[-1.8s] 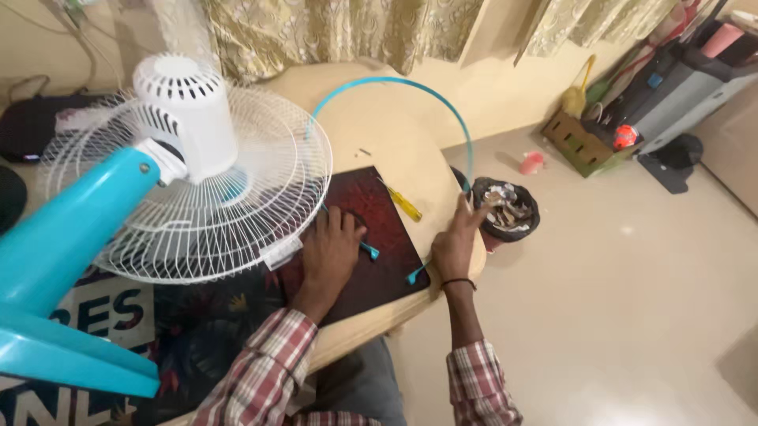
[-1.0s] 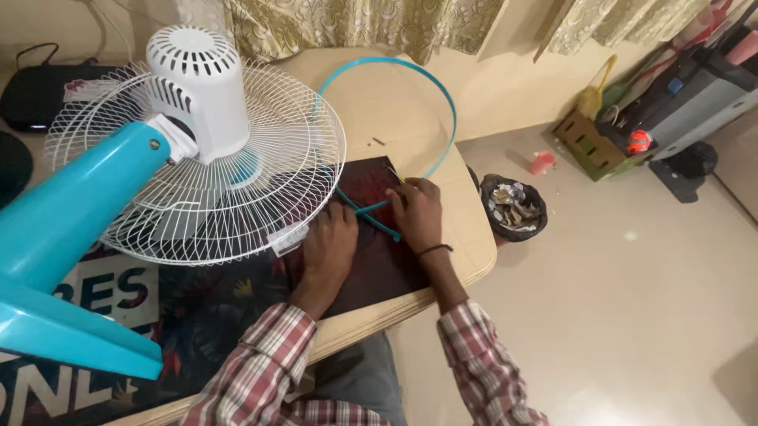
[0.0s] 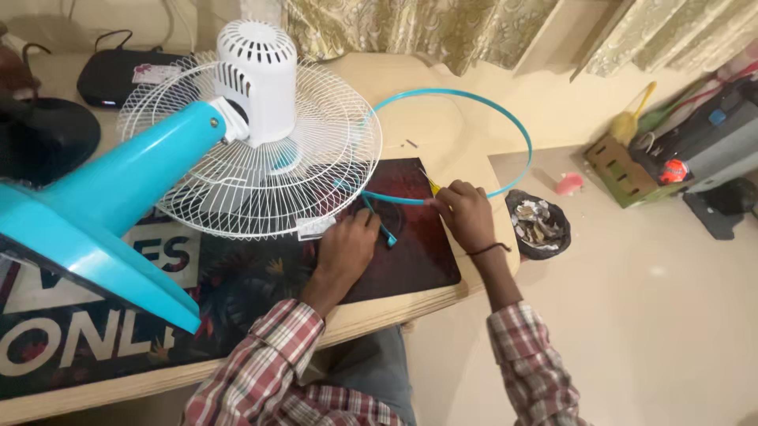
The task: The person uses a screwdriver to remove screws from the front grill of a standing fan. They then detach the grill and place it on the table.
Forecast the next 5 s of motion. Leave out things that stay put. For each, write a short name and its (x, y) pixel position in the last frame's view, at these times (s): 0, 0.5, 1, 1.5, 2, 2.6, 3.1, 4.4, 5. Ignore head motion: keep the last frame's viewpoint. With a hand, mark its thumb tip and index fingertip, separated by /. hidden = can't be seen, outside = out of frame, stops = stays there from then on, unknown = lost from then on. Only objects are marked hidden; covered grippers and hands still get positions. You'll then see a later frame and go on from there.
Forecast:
teal plastic grill ring: (462, 93) (477, 110) (478, 105) (460, 93) (467, 87) (453, 84) (457, 77) stops
white wire front grill with teal hub: (278, 156) (278, 156) (278, 156) (278, 156) (278, 156) (278, 156) (278, 156) (286, 154) (311, 145)
left hand: (370, 232)/(374, 218) (321, 203)/(329, 167) (326, 193)/(331, 161) (326, 201)/(334, 165) (320, 210)/(331, 177) (330, 179)/(306, 146) (347, 190)/(329, 151) (203, 136)/(185, 100) (202, 132)/(196, 98)
right hand: (430, 203)/(441, 206) (435, 210)/(448, 218) (408, 187)/(412, 187) (388, 159)/(394, 159) (397, 144)/(390, 139) (400, 152)/(410, 141) (379, 153)/(356, 149) (367, 171)/(367, 158) (397, 163)/(403, 146)

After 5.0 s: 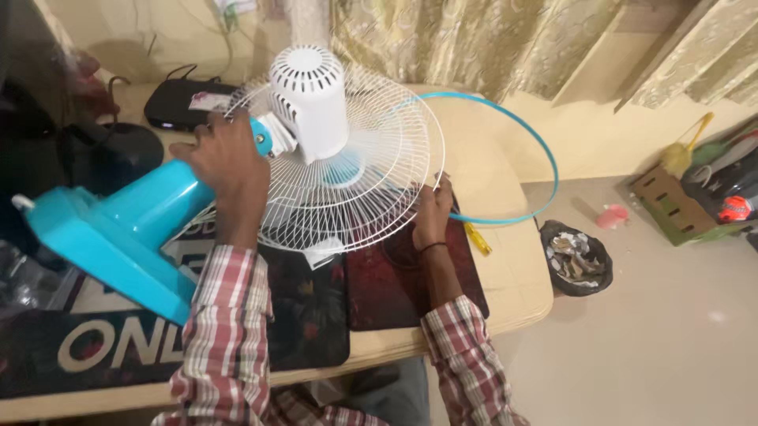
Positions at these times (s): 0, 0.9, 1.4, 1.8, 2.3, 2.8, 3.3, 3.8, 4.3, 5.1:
white wire front grill with teal hub: (342, 167) (441, 144) (562, 155) (530, 147) (452, 150) (450, 174) (449, 174) (437, 176) (430, 169) (423, 204)
left hand: (243, 154)/(240, 123) (260, 153)/(243, 114) (249, 140)/(242, 117) (249, 142)/(239, 114) (260, 145)/(241, 103) (318, 186)/(295, 163) (337, 196)/(328, 184) (343, 210)/(331, 188) (342, 199)/(328, 174) (314, 265)/(304, 239)
right hand: (424, 186)/(432, 169) (513, 200)/(538, 190) (632, 241)/(669, 238) (603, 237)/(635, 230) (546, 232)/(556, 222) (561, 250)/(567, 238) (552, 262)/(570, 245) (525, 262)/(544, 245) (511, 250)/(531, 234) (563, 283)/(544, 274)

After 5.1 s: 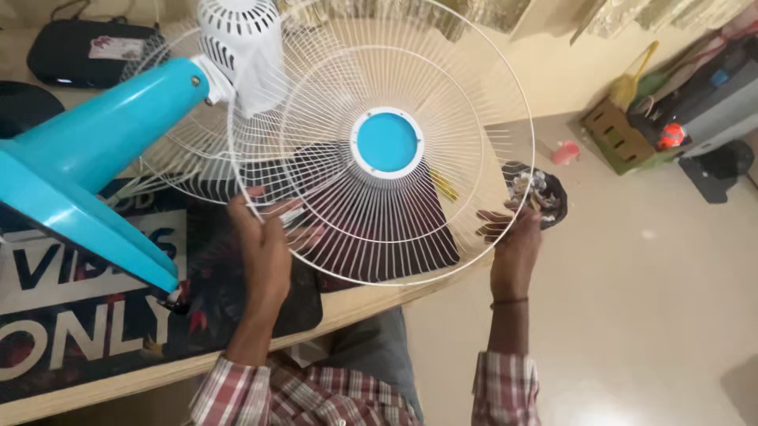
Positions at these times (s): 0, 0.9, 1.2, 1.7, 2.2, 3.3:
white wire front grill with teal hub: (387, 142) (321, 122) (324, 126) (318, 138) (325, 142) (339, 140)
yellow screwdriver: (441, 182) (502, 164) (471, 119) (334, 125) (337, 123) (350, 133)
left hand: (276, 216)/(262, 190) (198, 208)/(175, 175) (211, 213)/(186, 180) (214, 227)/(180, 196) (322, 176)/(308, 127) (195, 145)/(193, 118)
right hand: (524, 213)/(506, 207) (496, 152)/(499, 144) (469, 132)/(471, 120) (336, 138)/(332, 112) (341, 136)/(337, 115) (358, 146)/(352, 128)

